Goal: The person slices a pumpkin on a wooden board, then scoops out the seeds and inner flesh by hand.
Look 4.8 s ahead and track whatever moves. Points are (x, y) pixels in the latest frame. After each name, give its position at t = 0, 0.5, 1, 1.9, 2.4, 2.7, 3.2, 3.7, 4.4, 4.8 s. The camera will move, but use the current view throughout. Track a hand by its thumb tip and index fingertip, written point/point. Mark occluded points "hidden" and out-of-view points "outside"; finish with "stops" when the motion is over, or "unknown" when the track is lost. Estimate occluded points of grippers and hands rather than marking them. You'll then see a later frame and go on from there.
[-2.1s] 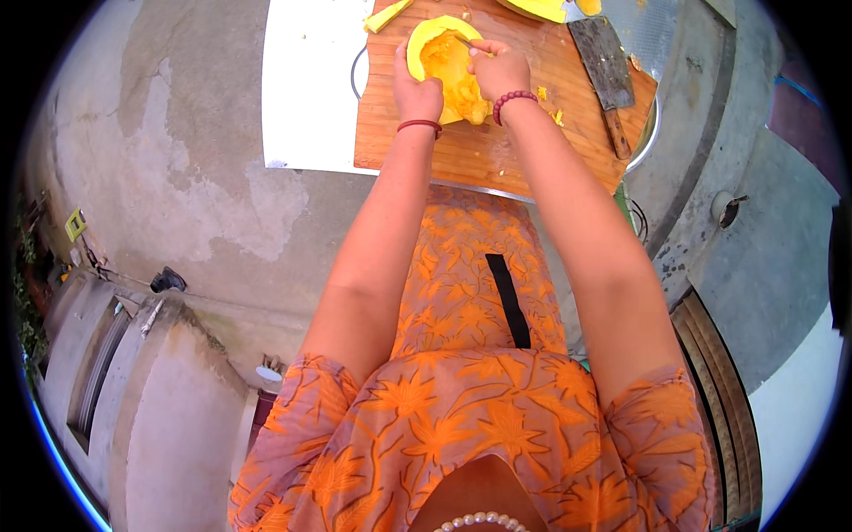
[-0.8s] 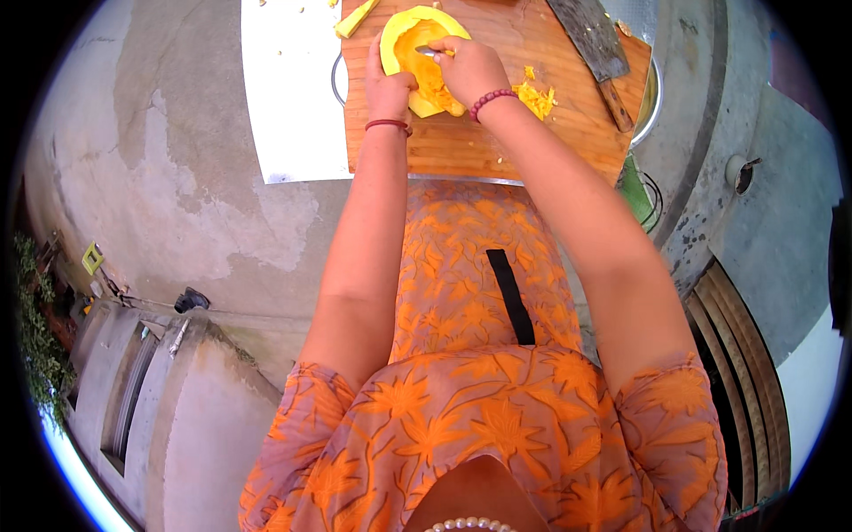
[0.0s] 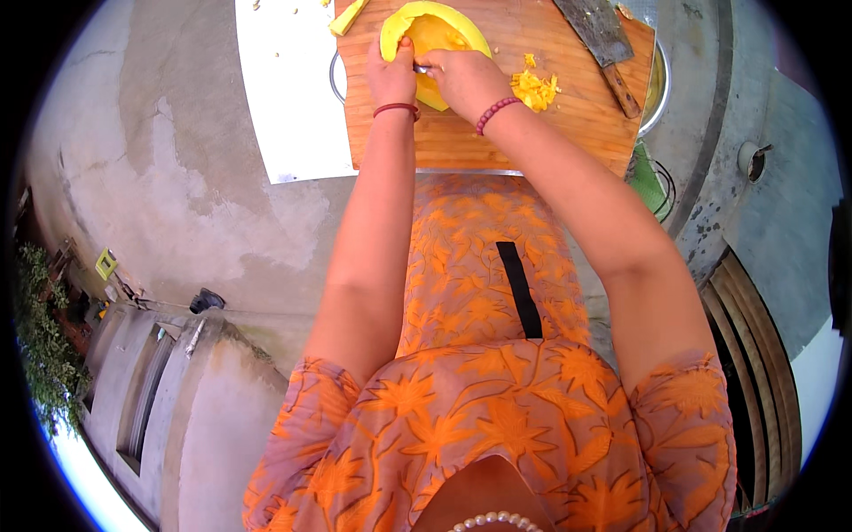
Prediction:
hollowed yellow pumpkin half: (434, 47) (426, 51) (426, 46) (434, 41) (434, 38) (423, 42) (407, 35) stops
metal spoon: (423, 69) (449, 87) (425, 38) (470, 87) (450, 53) (477, 84) (395, 21) (385, 41) (388, 39) (425, 56)
left hand: (406, 41)/(391, 28) (395, 31)/(384, 27) (397, 18)/(385, 13) (399, 30)/(385, 17) (400, 27)/(385, 14) (385, 31)/(365, 16) (401, 55)/(360, 20) (394, 57)/(352, 24) (402, 53)/(360, 19) (403, 57)/(361, 18)
right hand: (435, 72)/(425, 68) (463, 88)/(450, 86) (439, 49)/(430, 45) (476, 86)/(470, 81) (465, 63)/(455, 56) (486, 90)/(480, 79) (400, 26)/(398, 20) (392, 44)/(388, 38) (397, 43)/(392, 38) (430, 54)/(426, 50)

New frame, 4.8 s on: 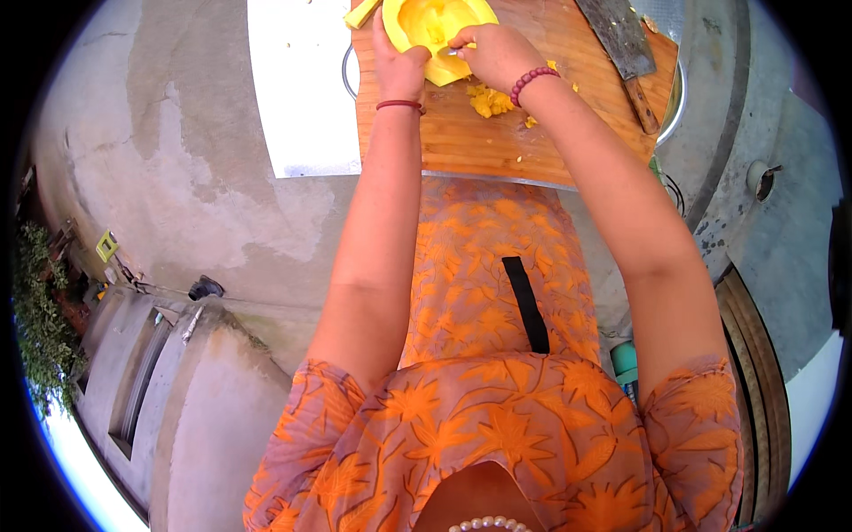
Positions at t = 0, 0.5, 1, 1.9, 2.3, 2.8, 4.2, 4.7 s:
hollowed yellow pumpkin half: (438, 32) (449, 29) (461, 21) (456, 25) (408, 38) (427, 71) (380, 26) (380, 26)
metal spoon: (453, 52) outside (468, 52) (506, 105) (530, 61) (491, 101) (662, 2) (672, 4)
pile of orange pumpkin pulp: (513, 98) (513, 98) (513, 98) (513, 98) (513, 98) (513, 98) (572, 100) (566, 93)
left hand: (429, 50)/(388, 5) (435, 34)/outside (430, 42)/outside (428, 42)/(396, 4) (387, 63)/(377, 48) (404, 97)/(396, 78) (569, 128)/(567, 82) (557, 120)/(562, 71)
right hand: (458, 51)/(454, 46) (471, 6)/outside (474, 59)/(470, 53) (504, 114)/(497, 103) (520, 86)/(500, 62) (508, 116)/(482, 97) (661, 15)/(660, 1) (625, 92)/(641, 70)

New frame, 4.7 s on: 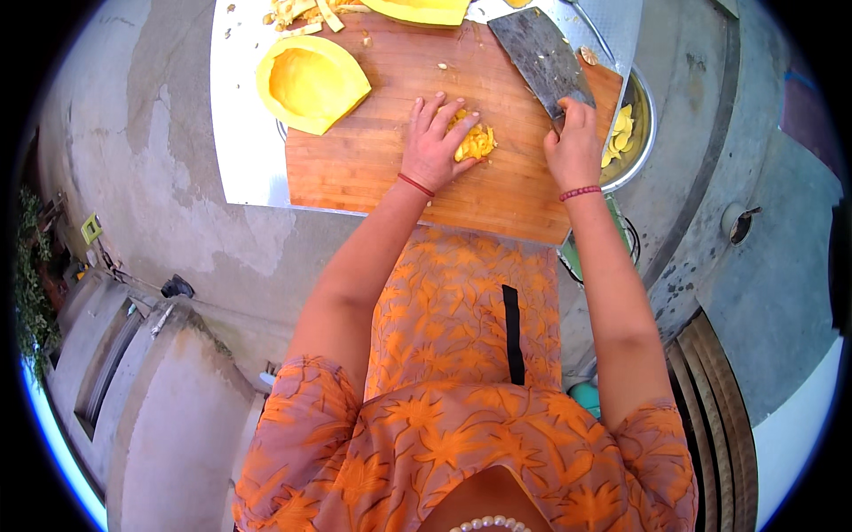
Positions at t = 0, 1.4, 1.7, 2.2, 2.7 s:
cleaver with wooden handle: (546, 69) outside (571, 155) (518, 218) (516, 212)
pile of orange pumpkin pulp: (473, 138) outside hidden hidden hidden
left hand: (474, 164)/(474, 115) outside outside (431, 224)/(451, 182) (480, 166)/(499, 127)
right hand: (548, 132)/(566, 107) (513, 53)/(509, 65) (542, 216)/(542, 219) (492, 260)/(496, 259) (480, 245)/(485, 246)

